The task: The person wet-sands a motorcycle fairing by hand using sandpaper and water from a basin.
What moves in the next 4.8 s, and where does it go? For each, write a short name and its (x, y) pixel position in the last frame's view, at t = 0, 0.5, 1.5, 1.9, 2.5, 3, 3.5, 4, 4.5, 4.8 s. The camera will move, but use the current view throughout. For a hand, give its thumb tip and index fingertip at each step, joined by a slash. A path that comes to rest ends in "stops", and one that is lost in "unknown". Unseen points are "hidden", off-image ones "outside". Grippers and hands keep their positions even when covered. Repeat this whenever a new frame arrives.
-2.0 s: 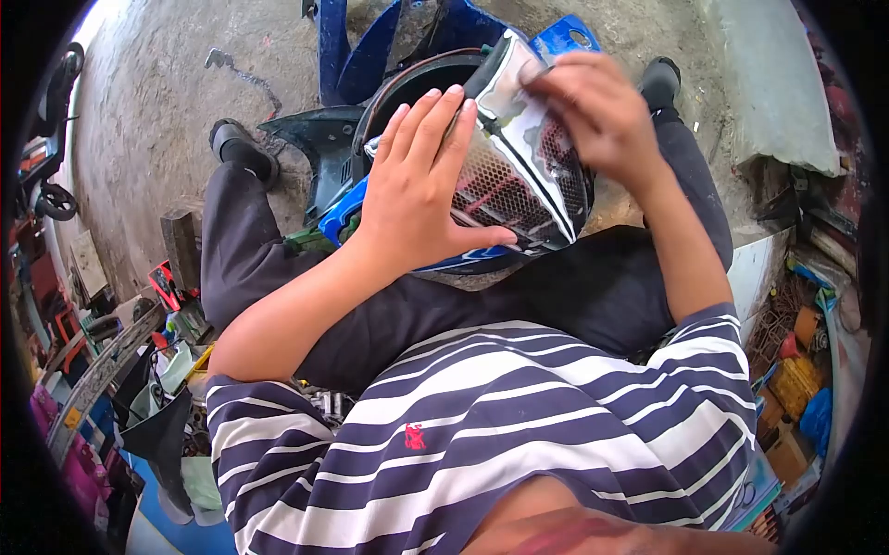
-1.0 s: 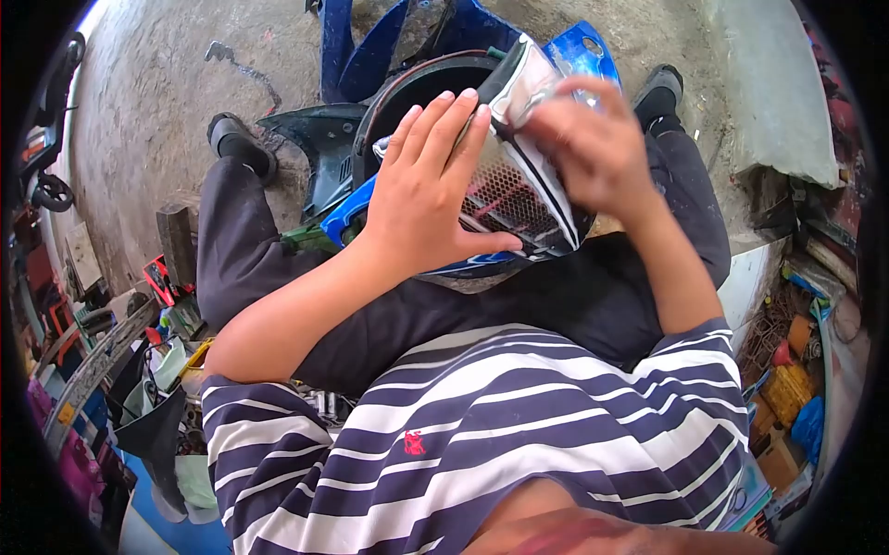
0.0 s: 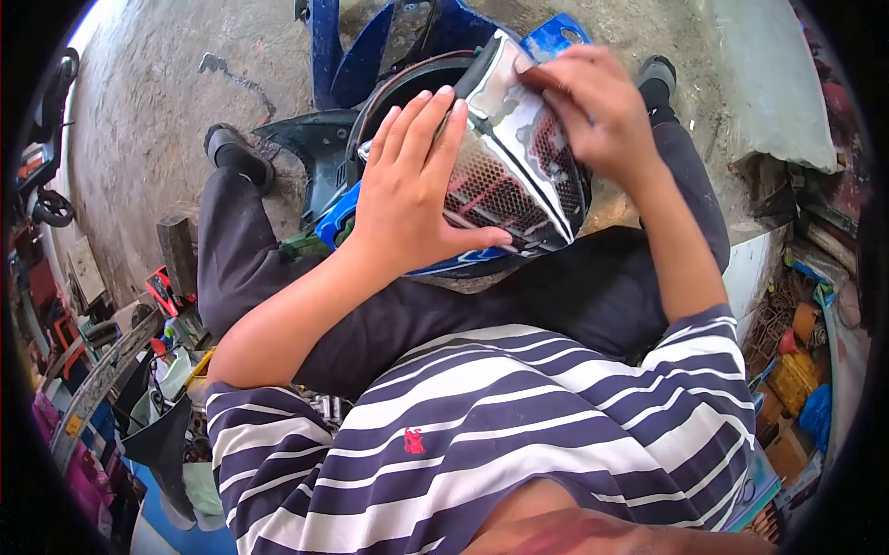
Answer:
blue and silver motorcycle fairing: (506, 164) (505, 166) (504, 150) (503, 162) (459, 185) (466, 164) (493, 170) (499, 177) (488, 176) (485, 173)
reddish-brown sandpaper: (538, 78) (548, 69) (619, 33) (601, 31) (607, 67) (578, 92) (578, 145) (563, 131) (575, 141) (578, 146)
left hand: (501, 233)/(461, 105) (504, 236)/(463, 106) (487, 222)/(448, 87) (494, 226)/(458, 101) (456, 207)/(458, 140) (451, 179)/(464, 130) (461, 203)/(501, 158) (459, 225)/(494, 185) (461, 214)/(480, 177) (461, 200)/(473, 173)
right hand: (546, 98)/(533, 75) (548, 106)/(533, 81) (615, 50)/(612, 27) (599, 43)/(593, 22) (598, 74)/(592, 56) (579, 100)/(584, 79) (582, 143)/(572, 129) (563, 127)/(561, 117) (573, 130)/(572, 120) (569, 131)/(570, 125)

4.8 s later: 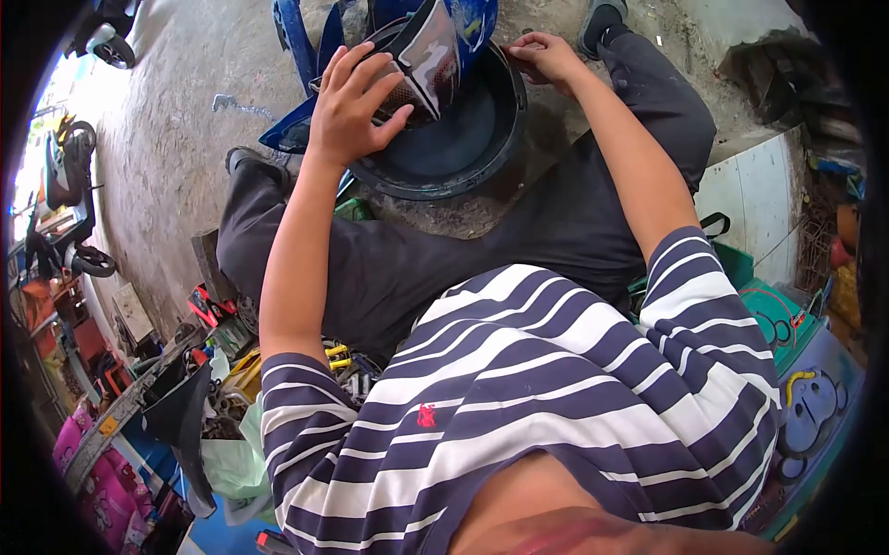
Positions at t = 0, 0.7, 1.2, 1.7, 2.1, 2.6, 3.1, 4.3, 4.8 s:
blue and silver motorcycle fairing: (414, 76) (408, 74) (400, 74) (401, 71) (404, 74) (404, 74) (398, 76) stops
left hand: (404, 105)/(402, 76) (389, 93)/(392, 64) (380, 81)/(379, 56) (383, 80)/(380, 57) (392, 85)/(387, 59) (390, 85)/(387, 60) (384, 88)/(383, 63) (374, 105)/(368, 74) (374, 104)/(368, 74)
right hand: (510, 51)/(510, 48) (511, 54)/(512, 38) (512, 57)/(508, 37) (514, 55)/(511, 55) (515, 54)/(509, 39) (517, 54)/(518, 37) (526, 40)/(527, 23) (430, 89)/(432, 112) (443, 33)/(449, 40)

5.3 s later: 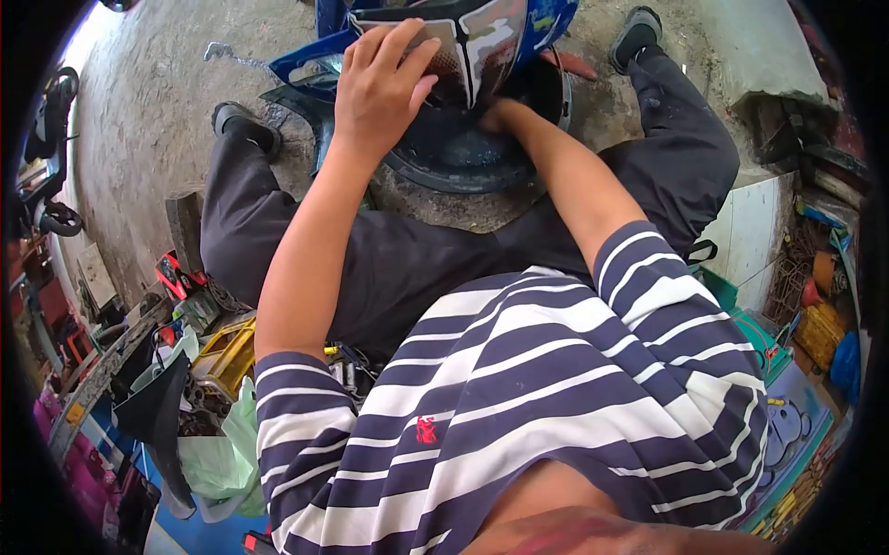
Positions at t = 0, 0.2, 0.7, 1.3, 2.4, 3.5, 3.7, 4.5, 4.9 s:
blue and silver motorcycle fairing: (463, 57) (464, 55) (463, 59) (457, 52) (460, 52) (459, 16) (466, 31) (455, 10) (456, 8)
reddish-brown sandpaper: (571, 64) (571, 64) (571, 64) (571, 64) (571, 64) (571, 64) (572, 58) (585, 50) (576, 8)
right hand: (478, 125)/(477, 125) (464, 131)/(468, 145) outside (499, 127)/(500, 111) outside/(468, 1) (569, 29)/(565, 33) (571, 51)/(567, 43) (604, 51)/(599, 47) (594, 13)/outside

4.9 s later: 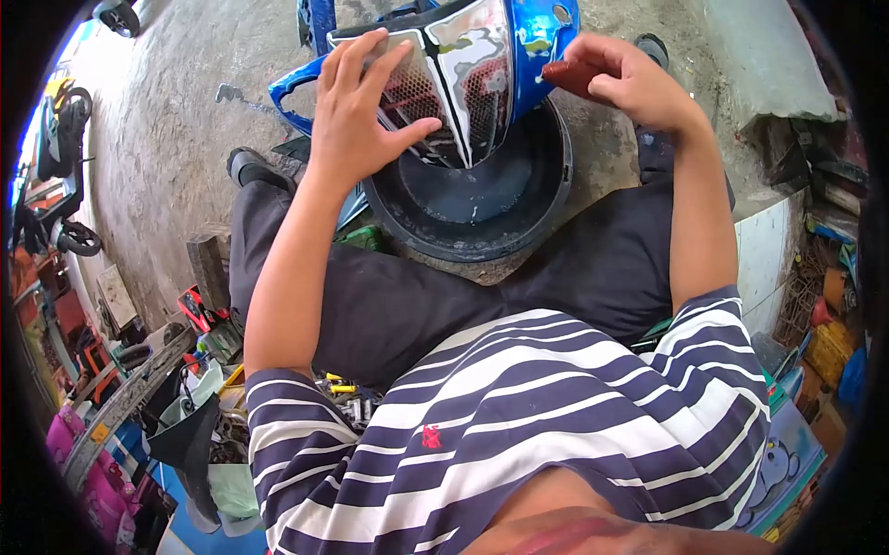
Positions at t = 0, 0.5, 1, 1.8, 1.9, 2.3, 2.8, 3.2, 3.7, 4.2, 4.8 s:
blue and silver motorcycle fairing: (447, 94) (442, 73) (418, 97) (449, 120) stops
reddish-brown sandpaper: (572, 78) (500, 8) (517, 17) (508, 61) (509, 86) (497, 82) (492, 89) (491, 97) (495, 90) (496, 90) (482, 120)
left hand: (430, 119)/(409, 42) (443, 96)/(406, 11) (426, 111)/(401, 21) (461, 151)/(445, 66) (455, 153)/(441, 67) (458, 150)/(444, 66) (456, 153)/(439, 68) (460, 165)/(448, 64) (460, 165)/(447, 62) unknown
right hand: (591, 83)/(565, 69) (508, 16)/(503, 0) (505, 29)/(504, 18) (520, 82)/(515, 65) (508, 99)/(494, 77) (510, 109)/(487, 81) (503, 120)/(480, 93) (505, 117)/(482, 86) (503, 122)/(483, 96) (504, 117)/(483, 89) (500, 126)/(479, 102)

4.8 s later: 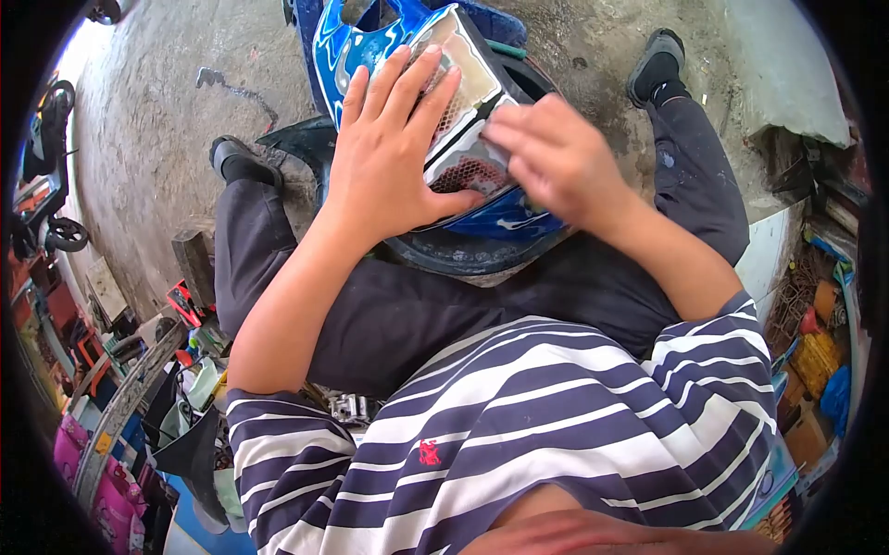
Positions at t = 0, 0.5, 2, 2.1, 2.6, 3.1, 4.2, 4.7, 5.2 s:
reddish-brown sandpaper: (497, 139) (509, 124) (520, 119) (501, 151) (502, 148) (514, 122) (499, 141) stops
right hand: (517, 148)/(496, 120) (530, 145)/(503, 120) (531, 150)/(509, 127) (528, 159)/(505, 138) (527, 157)/(507, 134) (530, 146)/(507, 119) (525, 150)/(500, 127) stops

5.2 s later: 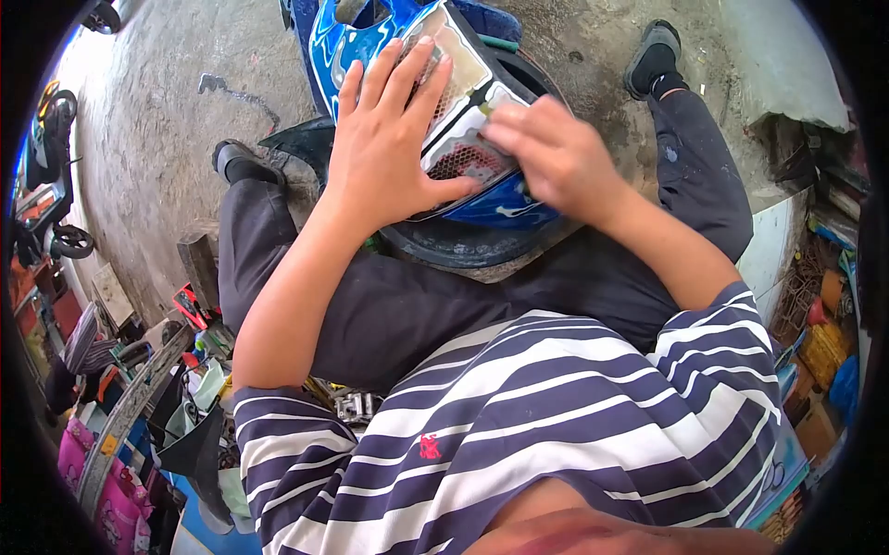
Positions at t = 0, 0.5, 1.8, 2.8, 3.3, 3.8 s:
reddish-brown sandpaper: (495, 130) (505, 106) (508, 113) (491, 131) stops

